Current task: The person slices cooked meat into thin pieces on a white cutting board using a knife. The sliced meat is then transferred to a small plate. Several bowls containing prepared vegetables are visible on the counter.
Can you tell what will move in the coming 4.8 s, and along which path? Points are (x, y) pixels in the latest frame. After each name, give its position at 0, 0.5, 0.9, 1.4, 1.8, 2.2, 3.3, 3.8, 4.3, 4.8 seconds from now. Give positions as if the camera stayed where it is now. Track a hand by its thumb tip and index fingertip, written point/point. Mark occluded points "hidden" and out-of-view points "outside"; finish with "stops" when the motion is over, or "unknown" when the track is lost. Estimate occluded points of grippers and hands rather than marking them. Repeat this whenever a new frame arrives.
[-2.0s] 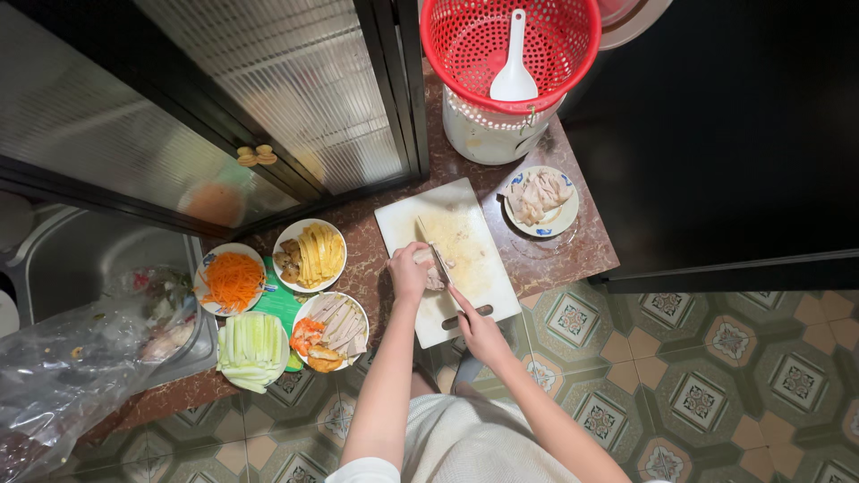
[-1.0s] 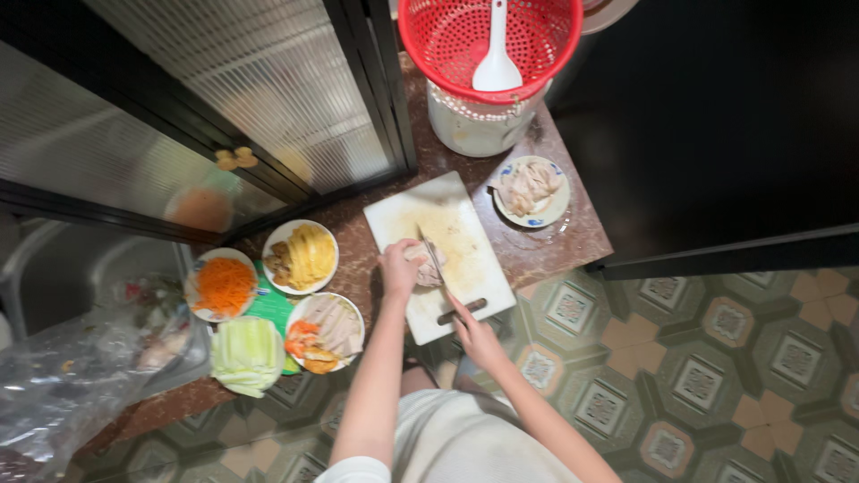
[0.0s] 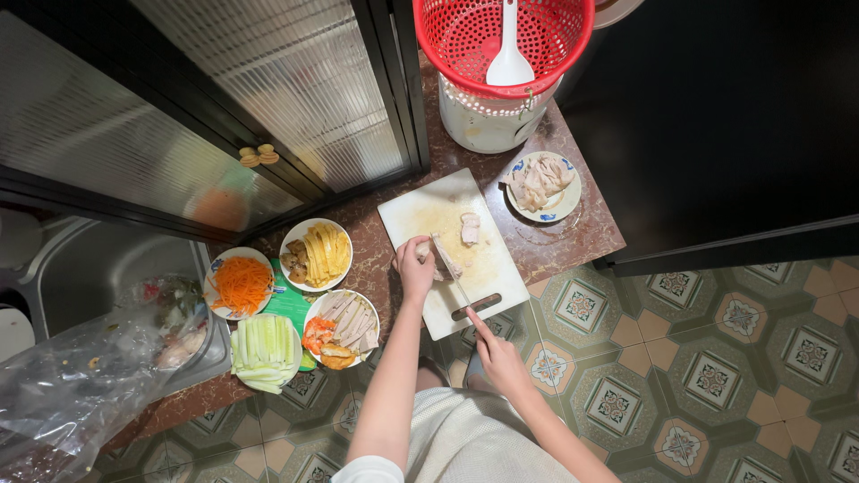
kitchen knife: (460, 290) (452, 278) (455, 281) (450, 274) (453, 276) (454, 277) (460, 285) (455, 281) stops
right hand: (479, 341)/(472, 307) (469, 325)/(463, 292) (471, 328)/(465, 295) (469, 316)/(462, 286) (469, 319)/(463, 288) (468, 317)/(464, 287) (478, 332)/(472, 299) (471, 328)/(466, 295) (470, 326)/(464, 293) (466, 317)/(462, 287)

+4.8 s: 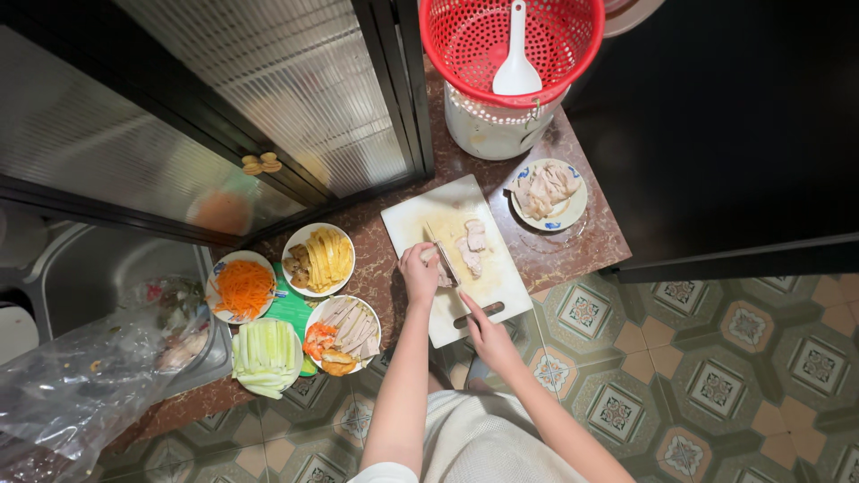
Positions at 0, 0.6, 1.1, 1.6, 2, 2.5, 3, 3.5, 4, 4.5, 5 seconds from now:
kitchen knife: (455, 282) (465, 296) (460, 287) (477, 293) (464, 299) (458, 296) (457, 296) (457, 295) (453, 286) (457, 299) (469, 306)
right hand: (469, 323)/(465, 292) (477, 341)/(473, 308) (471, 329)/(468, 299) (487, 339)/(486, 307) (480, 350)/(474, 316) (474, 342)/(467, 309) (472, 342)/(466, 308) (472, 339)/(466, 306) (467, 329)/(463, 298) (472, 345)/(469, 313) (488, 351)/(482, 321)

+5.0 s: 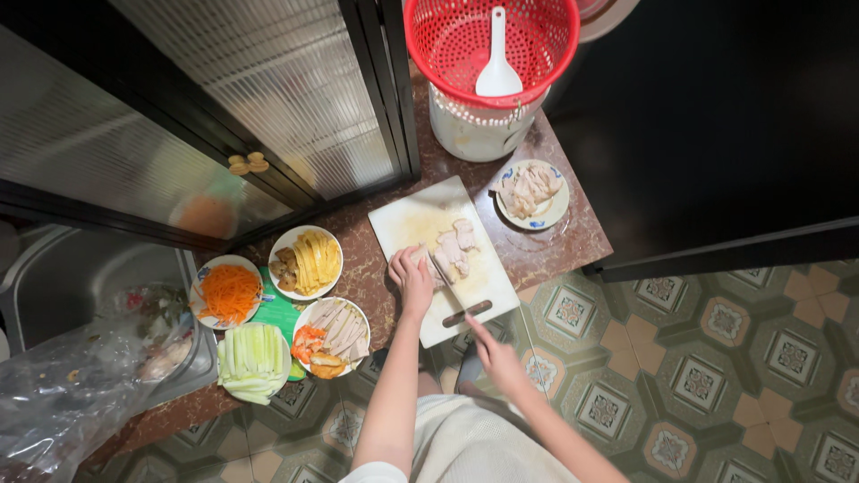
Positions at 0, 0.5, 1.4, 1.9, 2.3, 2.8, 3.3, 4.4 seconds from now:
kitchen knife: (458, 303) (442, 295) (447, 295) (442, 290) (448, 293) (444, 288) (445, 288) (457, 292)
right hand: (478, 346)/(472, 317) (460, 342)/(452, 309) (463, 342)/(456, 309) (458, 333)/(452, 300) (465, 337)/(458, 305) (459, 330)/(453, 299) (458, 330)/(455, 300) (469, 337)/(465, 304)

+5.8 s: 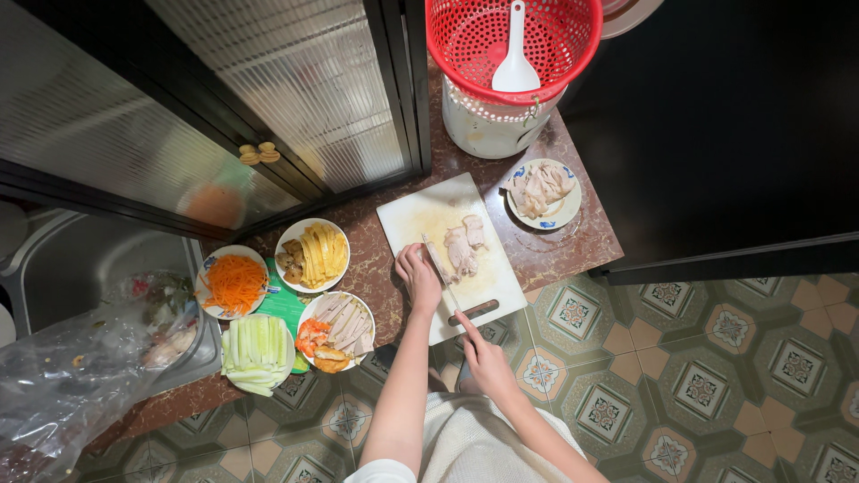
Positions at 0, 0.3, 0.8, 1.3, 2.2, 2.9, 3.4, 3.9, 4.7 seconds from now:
kitchen knife: (450, 295) (448, 291) (452, 295) (448, 287) (451, 293) (456, 297) (465, 306) (449, 294) (440, 283)
right hand: (464, 341)/(460, 309) (462, 336)/(458, 304) (463, 337)/(460, 305) (460, 331)/(455, 298) (465, 337)/(463, 309) (467, 341)/(465, 311) (475, 353)/(474, 321) (465, 344)/(461, 314) (453, 326)/(450, 295)

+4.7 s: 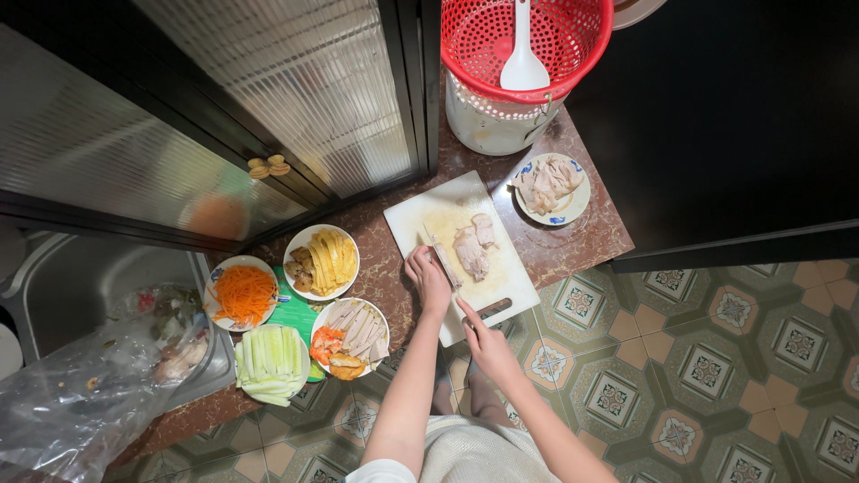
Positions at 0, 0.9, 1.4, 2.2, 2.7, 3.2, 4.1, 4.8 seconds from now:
kitchen knife: (451, 286) (447, 274) (458, 296) (459, 290) (465, 302) (467, 310) (467, 310) (528, 350)
left hand: (435, 261)/(427, 247) (434, 258)/(428, 249) (436, 257)/(429, 248) (438, 257)/(430, 248) (436, 251)/(428, 244) (446, 258)/(442, 248) (451, 259)/(449, 244) (447, 259)/(453, 235)
right hand: (466, 329)/(462, 297) (458, 316)/(455, 287) (469, 340)/(466, 310) (466, 331)/(466, 303) (480, 348)/(475, 320) (484, 362)/(481, 332) (484, 365)/(480, 335) (532, 393)/(535, 366)

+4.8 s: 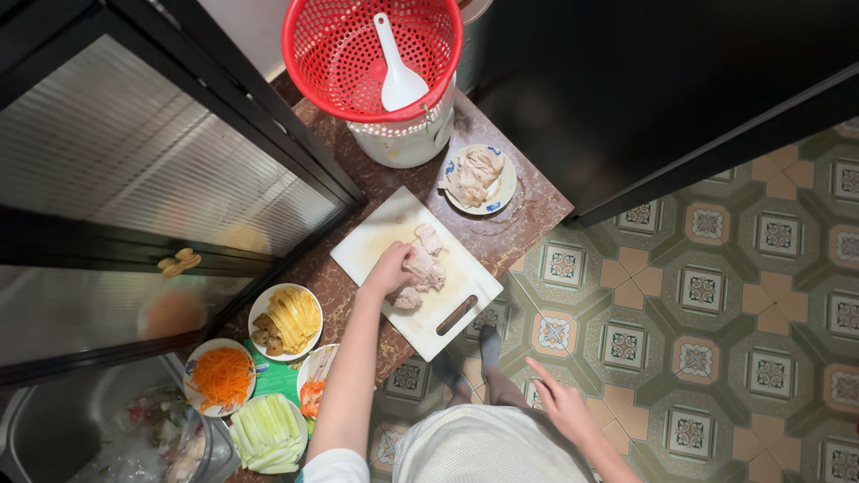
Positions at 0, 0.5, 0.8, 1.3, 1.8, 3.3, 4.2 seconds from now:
kitchen knife: (518, 343) (521, 334) (526, 329) (529, 320) (532, 319) (427, 323) (427, 322)
left hand: (415, 283)/(411, 259) (411, 272)/(405, 249) (420, 271)/(409, 234) (427, 249)/(419, 233) (409, 280)/(414, 254) (392, 304)/(374, 282) (392, 293)/(385, 279)
right hand: (535, 384)/(529, 356) (535, 376)/(533, 347) (536, 374)/(537, 344) (538, 364)/(539, 336) (539, 365)/(542, 336) (456, 370)/(441, 340) (453, 364)/(439, 335)

